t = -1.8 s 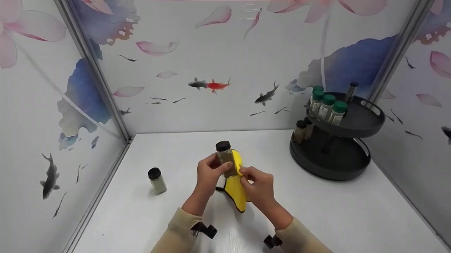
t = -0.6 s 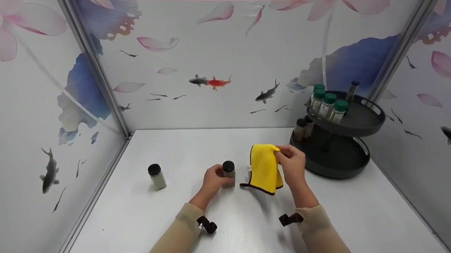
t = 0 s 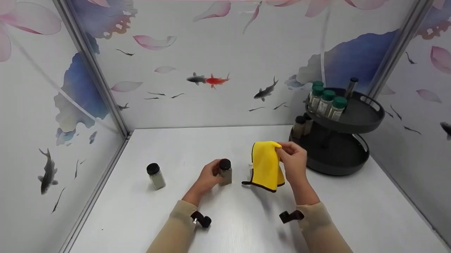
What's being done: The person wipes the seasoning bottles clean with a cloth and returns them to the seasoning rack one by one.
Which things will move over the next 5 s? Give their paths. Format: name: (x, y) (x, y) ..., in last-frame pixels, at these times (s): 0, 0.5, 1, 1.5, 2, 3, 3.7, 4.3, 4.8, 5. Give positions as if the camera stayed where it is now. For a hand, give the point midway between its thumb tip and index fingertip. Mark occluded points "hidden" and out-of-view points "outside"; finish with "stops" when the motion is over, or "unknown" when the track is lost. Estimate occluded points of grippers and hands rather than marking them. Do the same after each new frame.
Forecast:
black-capped bottle of brown seasoning: (225, 172) (223, 173) (221, 174) (226, 175) (236, 167) (236, 165) (237, 165) (235, 164) (240, 167) (234, 161)
yellow cloth with black trim: (266, 166) (265, 166) (264, 167) (256, 171) (250, 174) (247, 175) (248, 175) (247, 173) (250, 177) (245, 174)
left hand: (229, 170) (229, 173) (223, 173) (232, 172) (242, 164) (243, 162) (245, 164) (244, 162) (247, 164) (241, 158)
right hand: (279, 146) (278, 147) (277, 147) (268, 151) (256, 157) (249, 161) (251, 161) (249, 162) (252, 159) (247, 162)

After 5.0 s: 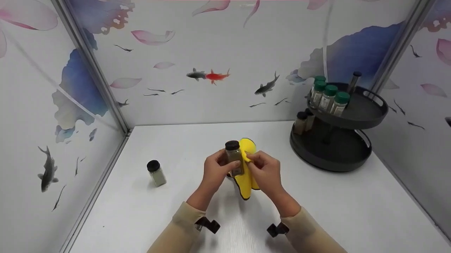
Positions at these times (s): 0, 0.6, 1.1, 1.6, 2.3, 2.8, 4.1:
black-capped bottle of brown seasoning: (235, 158) (242, 163) (229, 155) (233, 155) (241, 162) (224, 151) (240, 162)
yellow cloth with black trim: (246, 171) (251, 175) (239, 176) (239, 183) (251, 171) (234, 180) (251, 175)
left hand: (242, 155) (249, 160) (235, 151) (238, 152) (247, 159) (230, 148) (247, 159)
right hand: (248, 159) (253, 156) (244, 164) (247, 161) (253, 156) (242, 165) (253, 156)

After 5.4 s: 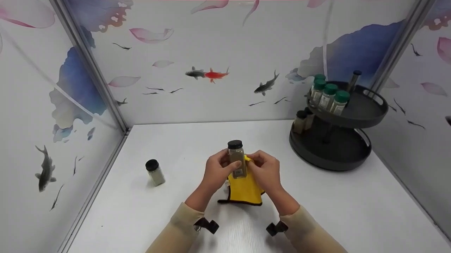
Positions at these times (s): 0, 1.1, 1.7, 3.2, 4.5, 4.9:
black-capped bottle of brown seasoning: (237, 159) (226, 152) (243, 164) (236, 158) (244, 164) (235, 159)
yellow cloth with black trim: (244, 185) (237, 182) (253, 179) (246, 185) (254, 181) (247, 179)
left hand: (243, 155) (232, 149) (248, 159) (242, 154) (250, 160) (241, 155)
right hand: (250, 159) (243, 165) (254, 155) (250, 160) (255, 157) (249, 160)

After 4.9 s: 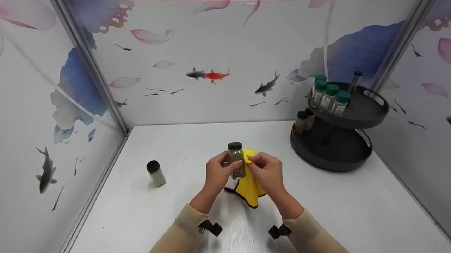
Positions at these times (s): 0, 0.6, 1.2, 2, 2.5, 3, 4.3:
black-capped bottle of brown seasoning: (237, 160) (244, 165) (230, 154) (245, 165) (239, 162) stops
yellow cloth with black trim: (249, 180) (256, 183) (241, 189) (256, 175) (251, 176) stops
left hand: (242, 156) (250, 161) (236, 151) (251, 161) (246, 158) (252, 162) (248, 160)

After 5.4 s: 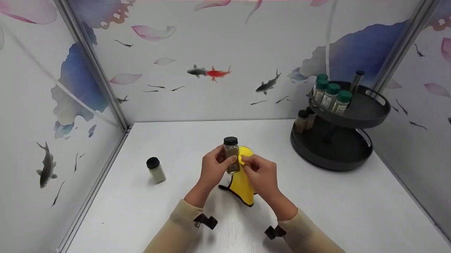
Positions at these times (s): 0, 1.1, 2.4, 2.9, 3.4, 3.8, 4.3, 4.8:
black-capped bottle of brown seasoning: (232, 155) (231, 151) (236, 156) (225, 152) (227, 164) stops
yellow cloth with black trim: (242, 179) (243, 182) (245, 182) (243, 186) (259, 169) (265, 166) stops
left hand: (238, 151) (236, 149) (241, 153) (231, 152) (232, 165) (232, 166) (234, 168) (235, 168)
right hand: (244, 161) (247, 161) (248, 160) (248, 165) (272, 149) (278, 145) (275, 145) (272, 146)

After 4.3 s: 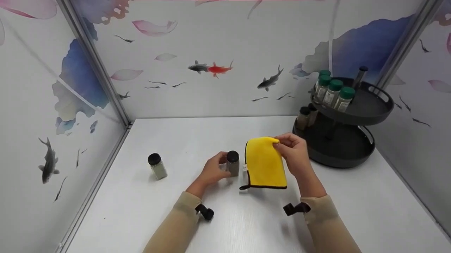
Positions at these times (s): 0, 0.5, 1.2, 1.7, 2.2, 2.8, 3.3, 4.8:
black-capped bottle of brown seasoning: (233, 164) (231, 163) (242, 156) (242, 157) (231, 150) (239, 153) (246, 158) (227, 146)
yellow cloth with black trim: (265, 164) (265, 163) (251, 173) (252, 164) (243, 164) (244, 180) (256, 172) (238, 171)
left hand: (235, 165) (236, 165) (247, 155) (249, 156) (238, 148) (246, 152) (254, 159) (233, 144)
right hand: (277, 142) (274, 143) (256, 148) (253, 150) (244, 157) (251, 153) (258, 148) (245, 157)

